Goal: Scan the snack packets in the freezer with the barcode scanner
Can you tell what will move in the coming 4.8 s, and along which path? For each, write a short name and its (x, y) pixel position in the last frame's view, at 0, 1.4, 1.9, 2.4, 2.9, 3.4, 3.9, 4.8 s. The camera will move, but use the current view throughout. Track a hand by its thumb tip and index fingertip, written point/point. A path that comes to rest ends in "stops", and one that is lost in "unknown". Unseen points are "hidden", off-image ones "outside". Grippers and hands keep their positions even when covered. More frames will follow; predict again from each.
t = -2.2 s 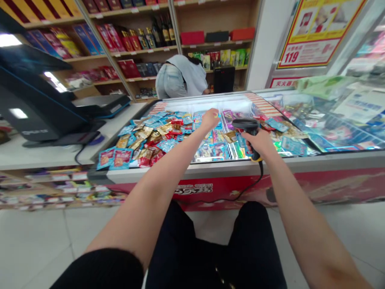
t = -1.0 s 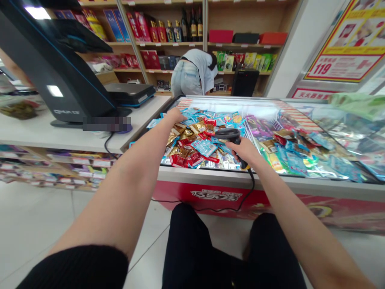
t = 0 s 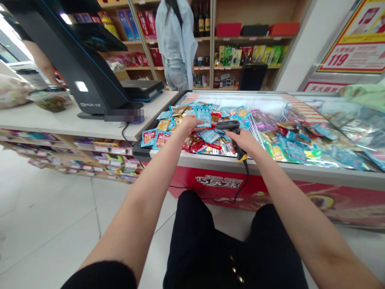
black barcode scanner: (232, 129) (242, 127) (278, 127) (323, 129) (264, 126) (230, 127) (253, 120) (243, 121)
blue snack packet: (203, 118) (218, 118) (251, 116) (291, 121) hidden hidden hidden hidden
left hand: (210, 121)/(198, 119) (215, 122)/(210, 123) (250, 123)/(245, 119) (286, 123)/(288, 116) (229, 117)/(230, 112) (184, 111)/(185, 107) (226, 112)/(226, 109) (215, 114)/(211, 111)
right hand: (226, 134)/(229, 136) (236, 131)/(240, 137) (269, 130)/(274, 136) (311, 131)/(315, 138) (255, 130)/(261, 135) (224, 131)/(230, 135) (246, 124)/(249, 131) (237, 125)/(242, 130)

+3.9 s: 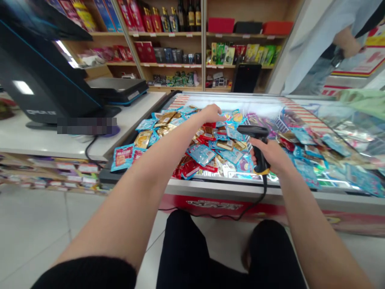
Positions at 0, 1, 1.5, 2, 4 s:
black barcode scanner: (257, 136) (246, 139) (229, 138) (228, 138) (355, 147)
blue snack packet: hidden (211, 120) (198, 124) (196, 125) (306, 136)
left hand: (222, 122)/(221, 117) (210, 126)/(204, 122) (196, 129)/(187, 126) (200, 129)/(186, 129) (298, 134)/(297, 125)
right hand: (248, 141)/(252, 149) (238, 144)/(244, 151) (222, 145)/(227, 148) (222, 147)/(227, 154) (336, 150)/(343, 156)

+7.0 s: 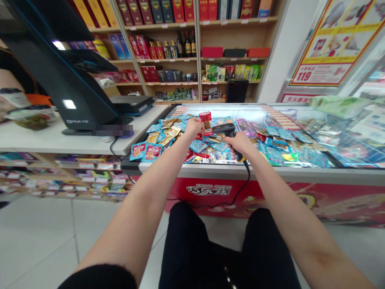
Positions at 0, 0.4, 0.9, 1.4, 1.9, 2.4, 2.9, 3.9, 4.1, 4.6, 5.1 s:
black barcode scanner: (228, 132) (233, 134) (279, 133) (300, 135) (254, 132) (217, 133) (216, 132) (231, 135) (234, 136) (261, 134) (303, 134)
red snack packet: (206, 122) (212, 123) (254, 123) (270, 127) (285, 130) (285, 130) (285, 130) (285, 130) (285, 130) (285, 130) hidden
gold snack packet: hidden hidden hidden hidden hidden (200, 129) (198, 125) (213, 128) (217, 127) (239, 130) (274, 125)
left hand: (204, 127)/(202, 123) (213, 128)/(210, 124) (254, 128)/(253, 124) (265, 125)/(265, 120) (225, 123)/(226, 121) (197, 136)/(193, 131) (195, 126)/(195, 124) (210, 126)/(208, 126) (212, 127)/(211, 127) (238, 129)/(237, 127) (268, 128)/(265, 124)
right hand: (223, 140)/(228, 144) (229, 141)/(234, 145) (271, 138)/(276, 141) (289, 140)/(293, 143) (247, 138)/(251, 140) (213, 139)/(217, 141) (212, 138)/(216, 139) (230, 144)/(234, 147) (232, 145)/(236, 147) (254, 141)/(259, 142) (292, 138)/(298, 142)

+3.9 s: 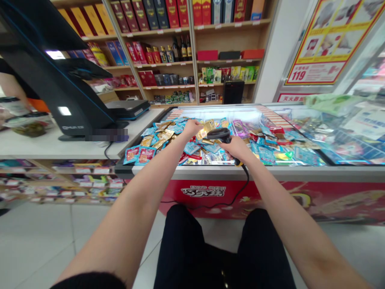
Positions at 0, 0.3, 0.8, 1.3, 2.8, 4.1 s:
black barcode scanner: (222, 136) (225, 137) (252, 135) (293, 133) (213, 140) (222, 136)
gold snack packet: (205, 130) (209, 129) (231, 131) (266, 125) hidden hidden
blue snack packet: (191, 148) (191, 148) (191, 148) (191, 148) (194, 138) (197, 129)
left hand: (203, 129)/(200, 128) (205, 129)/(203, 130) (230, 131)/(229, 129) (261, 128)/(258, 124) (191, 146)/(194, 131) (199, 131)/(196, 127)
right hand: (221, 146)/(225, 148) (223, 146)/(227, 148) (246, 141)/(250, 142) (283, 138)/(289, 141) (209, 147)/(213, 147) (218, 143)/(221, 145)

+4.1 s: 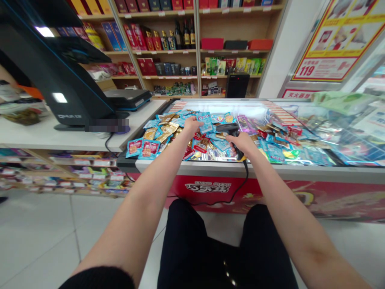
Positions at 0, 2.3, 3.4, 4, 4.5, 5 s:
black barcode scanner: (231, 132) (304, 134) (238, 134) (234, 132) (230, 131) (229, 132)
blue snack packet: hidden hidden (214, 128) hidden hidden (204, 125)
right hand: (226, 138)/(230, 141) (292, 138)/(298, 141) (233, 141)/(236, 143) (229, 140)/(232, 142) (225, 140)/(230, 141) (225, 141)/(229, 144)

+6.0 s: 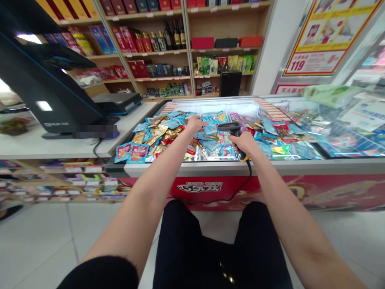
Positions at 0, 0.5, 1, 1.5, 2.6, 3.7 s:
black barcode scanner: (233, 130) (281, 124) (266, 129) (229, 132) (216, 133) (220, 133)
blue snack packet: (209, 124) (254, 118) hidden hidden hidden hidden
blue snack packet: hidden hidden hidden (202, 130) (194, 129) (198, 127)
left hand: (212, 124)/(206, 120) (249, 118)/(246, 111) (227, 126)/(227, 120) (209, 138)/(198, 130) (192, 127)/(186, 120) (200, 125)/(196, 122)
right hand: (228, 139)/(232, 142) (271, 131)/(276, 134) (259, 136)/(262, 138) (224, 140)/(228, 143) (213, 142)/(217, 142) (216, 142)/(221, 145)

